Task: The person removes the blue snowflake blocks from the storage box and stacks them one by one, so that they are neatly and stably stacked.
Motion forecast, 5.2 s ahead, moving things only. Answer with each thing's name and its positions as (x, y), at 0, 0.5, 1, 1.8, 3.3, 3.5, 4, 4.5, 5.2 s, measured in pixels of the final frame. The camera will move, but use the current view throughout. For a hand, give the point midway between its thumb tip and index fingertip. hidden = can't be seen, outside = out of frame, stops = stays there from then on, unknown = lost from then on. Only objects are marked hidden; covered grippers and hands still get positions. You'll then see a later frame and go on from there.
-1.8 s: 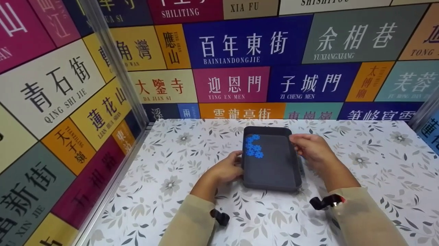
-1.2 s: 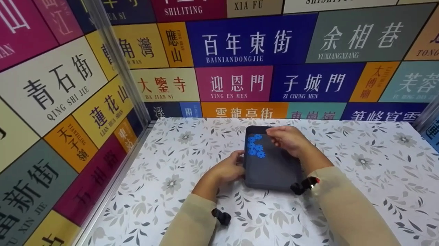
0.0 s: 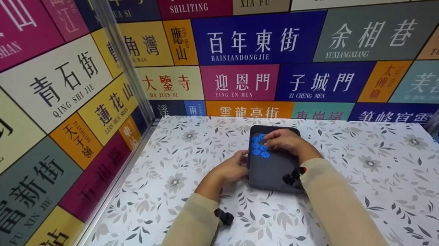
blue snowflake block: (265, 154) (265, 154) (265, 154) (265, 154) (265, 144) (268, 140) (290, 141) (314, 147) (317, 156)
right hand: (269, 139) (268, 146) (269, 150) (269, 151) (269, 135) (272, 132) (297, 134) (319, 141) (322, 149)

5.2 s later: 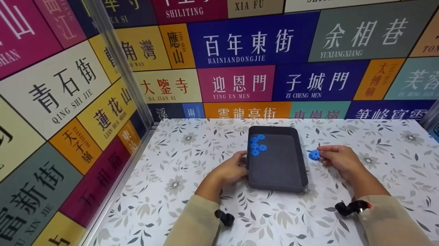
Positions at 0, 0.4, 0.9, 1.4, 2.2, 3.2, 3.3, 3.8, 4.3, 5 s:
right hand: (320, 147) (321, 147) (322, 146) (312, 140) (287, 141) (271, 124) (271, 124) (270, 133) (267, 142) (269, 143)

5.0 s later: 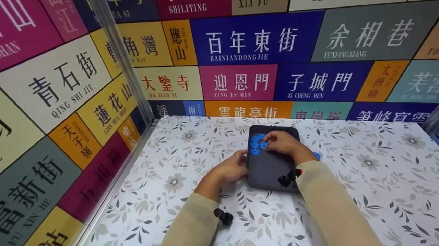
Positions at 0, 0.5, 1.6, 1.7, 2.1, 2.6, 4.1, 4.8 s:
blue snowflake block: (263, 145) (265, 144) (271, 134) (274, 135) (291, 138) (312, 146) (315, 155) (315, 156)
right hand: (269, 142) (270, 137) (277, 127) (280, 127) (298, 130) (318, 138) (323, 149) (323, 147)

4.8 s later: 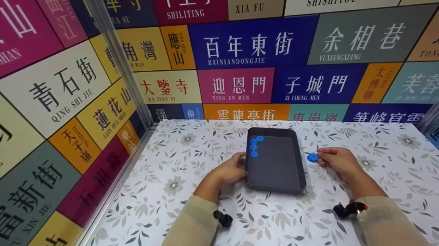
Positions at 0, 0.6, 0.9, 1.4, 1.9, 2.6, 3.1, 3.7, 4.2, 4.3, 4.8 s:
blue snowflake block: (259, 139) (259, 139) (259, 139) (259, 139) (259, 139) (259, 139) (259, 140) (262, 139) (263, 132) (265, 127) (275, 123)
right hand: (321, 149) (302, 136) (286, 126) (275, 119) (270, 129) (266, 134) (265, 137) (268, 135) (269, 126) (272, 120) (282, 117)

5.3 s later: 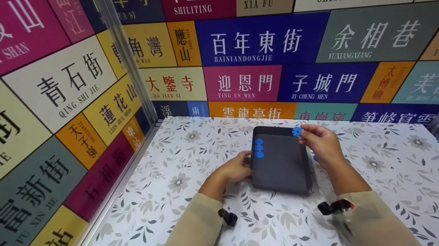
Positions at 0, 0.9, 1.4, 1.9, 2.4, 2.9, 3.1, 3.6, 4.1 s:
blue snowflake block: (297, 131) (320, 155) stops
right hand: (304, 126) (325, 147) (328, 148) (328, 148) (319, 141) (303, 134) (298, 126) (284, 119) (275, 119)

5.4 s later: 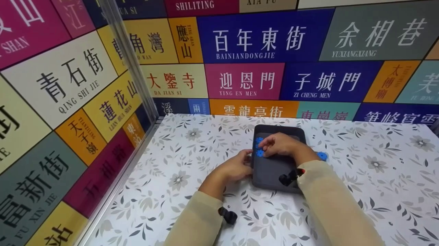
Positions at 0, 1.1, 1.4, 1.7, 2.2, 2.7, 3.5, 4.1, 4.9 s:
blue snowflake block: (259, 153) (262, 151) (262, 149) (262, 145) (284, 136) (298, 145) (322, 155) stops
right hand: (266, 149) (266, 144) (267, 142) (267, 137) (290, 130) (305, 138) (329, 148) (329, 149) (324, 142)

